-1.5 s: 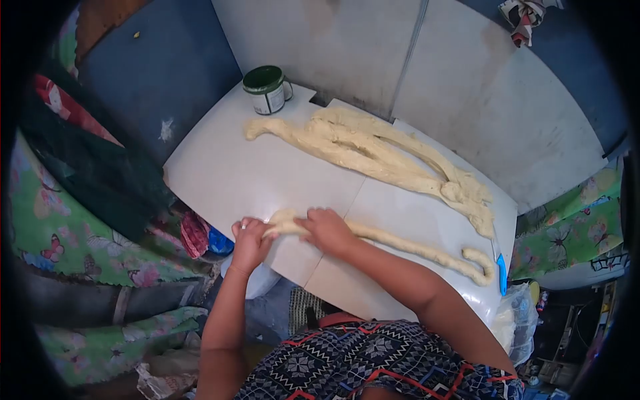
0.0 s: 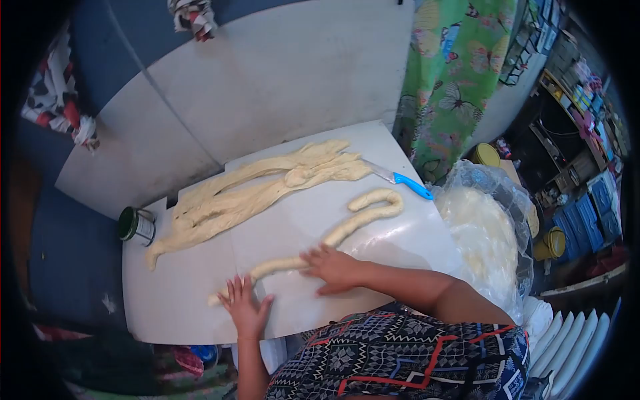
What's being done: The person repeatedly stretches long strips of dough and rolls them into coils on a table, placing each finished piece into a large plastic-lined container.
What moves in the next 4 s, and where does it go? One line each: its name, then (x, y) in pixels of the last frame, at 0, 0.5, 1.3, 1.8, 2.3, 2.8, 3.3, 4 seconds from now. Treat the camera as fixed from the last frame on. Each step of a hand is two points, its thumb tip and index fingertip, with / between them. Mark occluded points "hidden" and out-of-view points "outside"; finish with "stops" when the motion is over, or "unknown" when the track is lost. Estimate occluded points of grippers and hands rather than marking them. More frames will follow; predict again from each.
long rolled dough rope: (310, 257) (334, 247) (526, 299) (587, 211) hidden hidden hidden hidden
small piece of dough: (299, 177) (299, 177) (299, 177) (299, 177) (299, 177) (299, 177) (299, 236) (318, 281)
left hand: (264, 295)/(239, 277) (292, 293)/(280, 279) (512, 295)/(509, 298) (570, 233)/(580, 210) (413, 255)/(403, 229) (335, 238)/(315, 221) (307, 245)/(286, 220) (284, 297)/(291, 289)
right hand: (313, 281)/(301, 258) (383, 227)/(392, 215) (534, 307)/(529, 294) (579, 240)/(585, 237) (421, 250)/(423, 220) (332, 188)/(335, 160) (305, 238)/(300, 219) (349, 283)/(343, 273)

